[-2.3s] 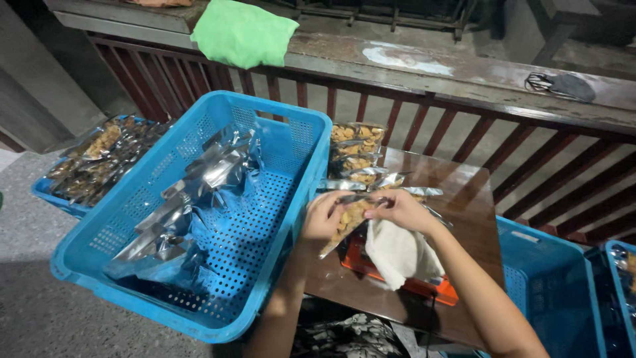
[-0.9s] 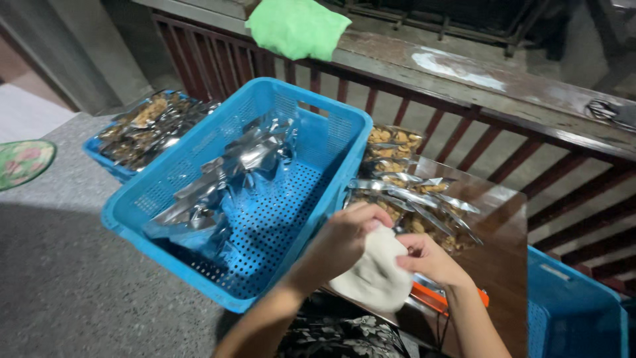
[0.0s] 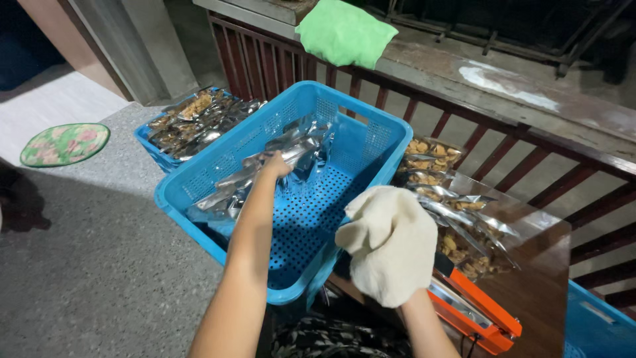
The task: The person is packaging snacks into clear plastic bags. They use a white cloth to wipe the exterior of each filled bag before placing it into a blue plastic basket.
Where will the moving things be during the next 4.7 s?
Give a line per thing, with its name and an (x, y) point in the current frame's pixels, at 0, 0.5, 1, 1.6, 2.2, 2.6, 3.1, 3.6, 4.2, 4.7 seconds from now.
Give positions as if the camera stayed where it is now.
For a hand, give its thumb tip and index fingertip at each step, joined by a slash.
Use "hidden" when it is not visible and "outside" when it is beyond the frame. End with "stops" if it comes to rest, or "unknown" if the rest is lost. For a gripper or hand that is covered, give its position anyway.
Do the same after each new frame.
white cloth: (391, 244) (391, 247) (420, 249) (446, 313) (470, 290) (415, 307) (412, 303) (409, 307) (425, 297) (462, 270)
clear and silver snack bag: (298, 157) (303, 158) (356, 157) (402, 295) (385, 313) (374, 324) (375, 330) (376, 319) (386, 313) (384, 317)
left hand: (294, 167)/(279, 150) (297, 165)/(293, 162) (359, 145)/(359, 149) (427, 238)/(403, 214) (401, 253)/(394, 259) (399, 263)/(398, 253) (395, 256)/(405, 254) (392, 254)/(402, 256) (390, 251)/(393, 255) (390, 254)/(390, 256)
right hand: (393, 221)/(375, 209) (392, 222)/(375, 209) (426, 247)/(410, 224) (454, 276)/(438, 256) (452, 300)/(462, 277) (409, 310)/(422, 267) (417, 283)/(412, 265) (419, 288)/(421, 268) (429, 286)/(430, 269) (472, 264)/(482, 237)

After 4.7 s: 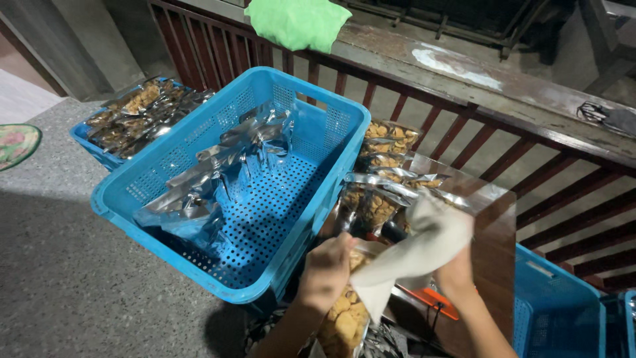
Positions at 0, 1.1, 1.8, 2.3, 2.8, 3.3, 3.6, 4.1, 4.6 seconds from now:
white cloth: (417, 249) (380, 263) (408, 285) (384, 252) (372, 245) (403, 281) (375, 277) (385, 269) (384, 270)
clear and silver snack bag: (348, 303) (358, 305) (367, 268) (365, 212) (354, 210) (371, 215) (366, 215) (374, 228) (366, 225)
left hand: (349, 241)/(350, 243) (372, 250)/(374, 242) (346, 195)/(346, 196) (365, 231)/(347, 211) (358, 226)/(347, 198) (349, 212)/(339, 193) (342, 212)/(362, 202) (374, 228)/(369, 215) (354, 201)/(358, 184)
right hand: (425, 242)/(433, 216) (381, 260)/(377, 240) (390, 264)/(374, 252) (366, 276)/(371, 242) (356, 252)/(386, 221) (415, 287)/(420, 254) (372, 303)/(367, 268) (372, 240)/(389, 212) (392, 290)/(404, 242)

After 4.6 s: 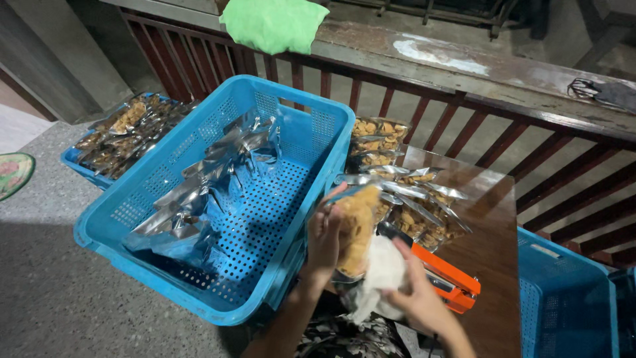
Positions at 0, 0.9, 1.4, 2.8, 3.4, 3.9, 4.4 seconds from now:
white cloth: (380, 273) (386, 251) (386, 251) (386, 265) (355, 261) (402, 254) (420, 317)
clear and silver snack bag: (355, 231) (370, 203) (372, 197) (363, 211) stops
clear and silver snack bag: (262, 137) (262, 137) (262, 137) (255, 142) (260, 175) (364, 246) (369, 333)
left hand: (339, 208)/(344, 189) (367, 204)/(360, 190) (369, 197)/(344, 183) (249, 137)/(237, 146) (257, 115)/(261, 125) (391, 265)/(381, 243) (367, 250)/(366, 253)
right hand: (388, 294)/(397, 244) (377, 210)/(386, 207) (391, 207)/(400, 202) (380, 214)/(374, 204) (349, 224)/(343, 207) (397, 252)/(396, 238) (418, 282)/(418, 263)

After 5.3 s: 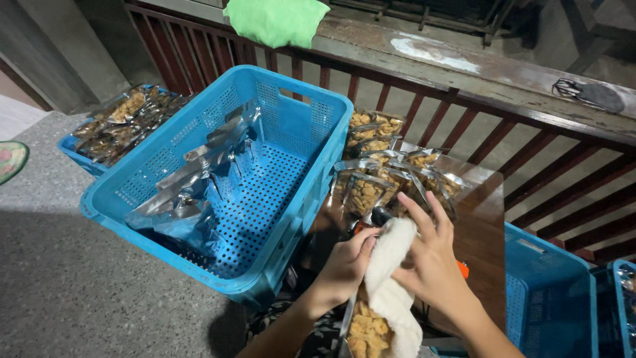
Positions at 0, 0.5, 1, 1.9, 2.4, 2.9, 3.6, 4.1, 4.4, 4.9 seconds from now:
white cloth: (392, 280) (388, 285) (388, 280) (405, 269) (396, 272) (398, 245) (414, 240) (351, 251) (373, 197) (358, 204)
clear and silver snack bag: (370, 313) (364, 311) (364, 312) (362, 295) (354, 286) (358, 273) (378, 248) (358, 205) (362, 222) (357, 227)
left hand: (375, 237)/(383, 231) (371, 239)/(377, 244) (370, 237)/(379, 230) (366, 229)/(371, 223) (357, 221)/(365, 223) (366, 213)/(370, 214) (365, 203)/(350, 180) (365, 228)/(355, 203) (353, 236)/(345, 209) (356, 232)/(343, 207)
right hand: (389, 261)/(388, 232) (394, 264)/(381, 252) (386, 268)/(377, 243) (402, 233)/(402, 207) (397, 242)/(394, 225) (402, 238)/(400, 218) (397, 244)/(397, 232) (359, 247)/(366, 207) (382, 194)/(385, 161) (364, 213)/(367, 177)

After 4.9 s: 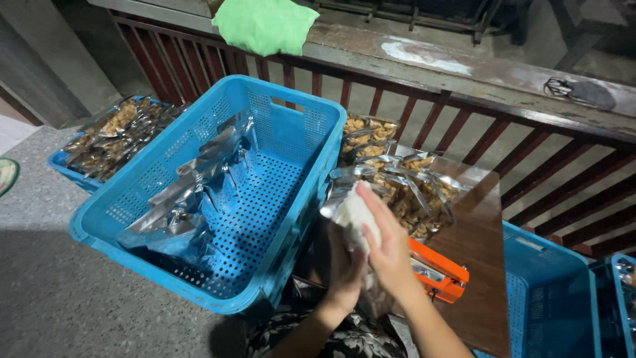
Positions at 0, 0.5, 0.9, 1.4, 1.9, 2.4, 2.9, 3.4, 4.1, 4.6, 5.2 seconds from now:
white cloth: (358, 217) (366, 258) (395, 263) (380, 265) (350, 290) (438, 277) (425, 255) (425, 255) (353, 255) (337, 256) (366, 241)
clear and silver snack bag: (358, 239) (325, 203) (371, 205) (366, 219) (342, 217) (399, 232) (414, 205) (408, 208) (403, 212) (397, 216) (397, 216)
clear and silver snack bag: (167, 242) (167, 242) (167, 242) (167, 242) (167, 242) (167, 242) (167, 242) (167, 242) (167, 242) (156, 236) (281, 182)
left hand: (356, 244)/(342, 218) (305, 215)/(307, 198) (335, 207)/(327, 191) (359, 236)/(360, 211) (316, 218)/(344, 202) (401, 210)/(419, 197) (403, 197)/(413, 184) (390, 200)/(396, 194) (356, 197)/(351, 193) (204, 221)/(193, 211) (270, 163)/(271, 165)
right hand: (365, 226)/(366, 189) (370, 262)/(385, 230) (390, 271)/(404, 250) (378, 241)/(392, 197) (344, 282)/(374, 235) (442, 251)/(452, 189) (428, 215)/(433, 200) (417, 220)/(419, 198) (385, 243)/(376, 236) (356, 216)/(325, 210) (358, 213)/(341, 204)

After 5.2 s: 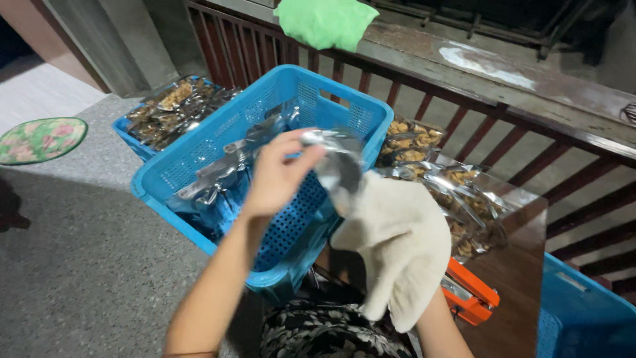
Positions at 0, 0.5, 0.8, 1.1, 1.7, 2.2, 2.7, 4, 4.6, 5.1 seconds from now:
white cloth: (399, 244) (433, 299) (424, 306) (420, 309) (412, 299) (419, 300) (418, 303) (472, 290) (430, 302) (421, 293)
clear and silver snack bag: (338, 169) (424, 254) (391, 292) (381, 296) (377, 313) (375, 316) (378, 318) (387, 301) (386, 307) (380, 302)
left hand: (322, 153)/(320, 155) (464, 274)/(423, 224) (421, 249)/(390, 233) (402, 234)/(400, 235) (406, 245)/(395, 239) (404, 255)/(400, 237) (399, 253)/(403, 255) (387, 246)/(390, 247) (383, 252)/(389, 255) (379, 240)/(388, 240)
right hand: (396, 215)/(380, 204) (418, 286)/(427, 258) (440, 281)/(441, 263) (429, 283)/(431, 266) (420, 296)/(427, 262) (412, 284)/(424, 251) (412, 280)/(403, 257) (466, 258)/(468, 242) (440, 285)/(437, 256) (423, 268)/(426, 250)

